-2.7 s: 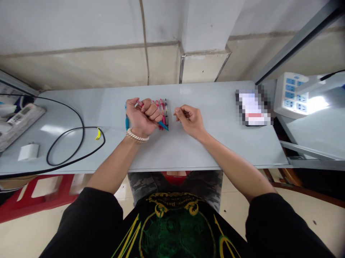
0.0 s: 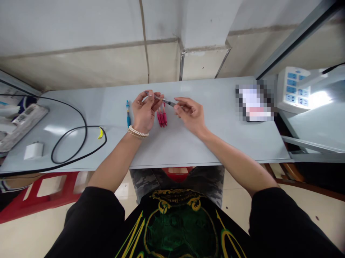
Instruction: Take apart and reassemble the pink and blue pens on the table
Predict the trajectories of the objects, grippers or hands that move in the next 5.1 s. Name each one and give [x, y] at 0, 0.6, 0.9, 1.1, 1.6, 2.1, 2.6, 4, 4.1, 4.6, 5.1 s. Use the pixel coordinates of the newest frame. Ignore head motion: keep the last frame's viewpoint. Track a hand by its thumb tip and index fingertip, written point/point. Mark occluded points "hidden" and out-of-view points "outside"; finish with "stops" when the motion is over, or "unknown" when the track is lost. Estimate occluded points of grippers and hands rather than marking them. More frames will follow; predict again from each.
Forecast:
gray and clear pen: [164, 100] [164, 102] [164, 102] [164, 103] [170, 97] [171, 96] [166, 99] [163, 100] stops
left hand: [155, 88]/[151, 94] [155, 88]/[152, 94] [153, 88]/[150, 94] [147, 87]/[146, 95] [134, 87]/[136, 91] [140, 89]/[141, 93] [141, 88]/[143, 92] [153, 87]/[150, 94] [154, 87]/[150, 95] [155, 90]/[154, 92] [154, 89]/[152, 90]
right hand: [173, 106]/[172, 104] [173, 107]/[171, 104] [172, 108]/[171, 107] [173, 107]/[172, 110] [179, 102]/[180, 101] [182, 100]/[183, 100] [176, 104]/[178, 103] [173, 107]/[176, 109] [173, 107]/[175, 110] [176, 102]/[177, 121] [174, 106]/[174, 118]

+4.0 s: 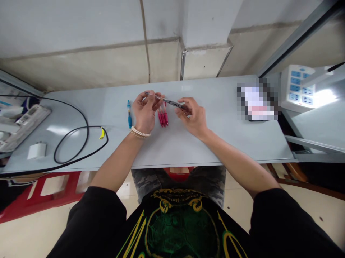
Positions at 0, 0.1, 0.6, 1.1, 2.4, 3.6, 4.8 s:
gray and clear pen: [164, 100] [164, 101] [165, 102] [164, 102] [154, 115] [150, 102] hidden
pink and clear pen: [166, 115] [166, 115] [166, 115] [166, 115] [166, 115] [171, 111] [164, 101]
left hand: [155, 87]/[151, 94] [155, 87]/[151, 94] [156, 90]/[155, 92] [155, 89]/[153, 90] [144, 84]/[147, 99] [155, 108]/[154, 105] [163, 91]/[158, 96]
right hand: [175, 107]/[177, 109] [175, 107]/[176, 110] [177, 102]/[179, 121] [175, 106]/[175, 118] [173, 107]/[174, 114] [173, 120]/[170, 119] [174, 107]/[173, 105]

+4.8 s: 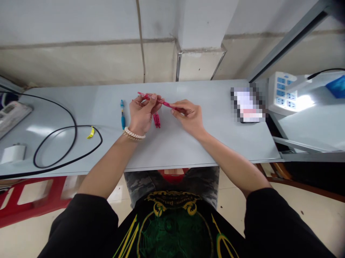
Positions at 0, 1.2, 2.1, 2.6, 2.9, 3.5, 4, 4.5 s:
pink and clear pen: [160, 101] [163, 103] [165, 101] [163, 101] [165, 104] stops
left hand: [158, 91]/[154, 96] [157, 90]/[154, 97] [146, 85]/[146, 93] [148, 85]/[147, 93] [160, 90]/[156, 97] stops

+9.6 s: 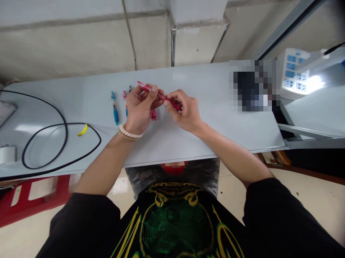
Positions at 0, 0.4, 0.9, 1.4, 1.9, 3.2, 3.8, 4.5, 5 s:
left hand: [162, 85]/[155, 89] [160, 85]/[155, 89] [162, 84]/[156, 89] [163, 85]/[156, 89] [157, 83]/[153, 88] [153, 80]/[150, 87] [152, 80]/[150, 87] [155, 79]/[151, 87] [151, 78]/[150, 87]

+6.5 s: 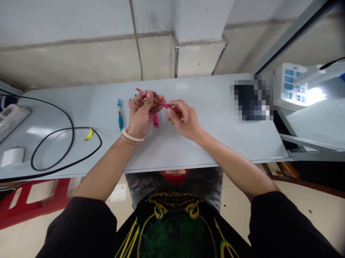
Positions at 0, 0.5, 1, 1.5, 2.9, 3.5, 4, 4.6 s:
left hand: [154, 87]/[154, 96] [155, 89]/[155, 98] [156, 90]/[156, 94] [165, 96]/[159, 97] [169, 104]/[158, 99] [169, 103]/[159, 99] [169, 103]/[158, 100] [166, 104]/[158, 99]

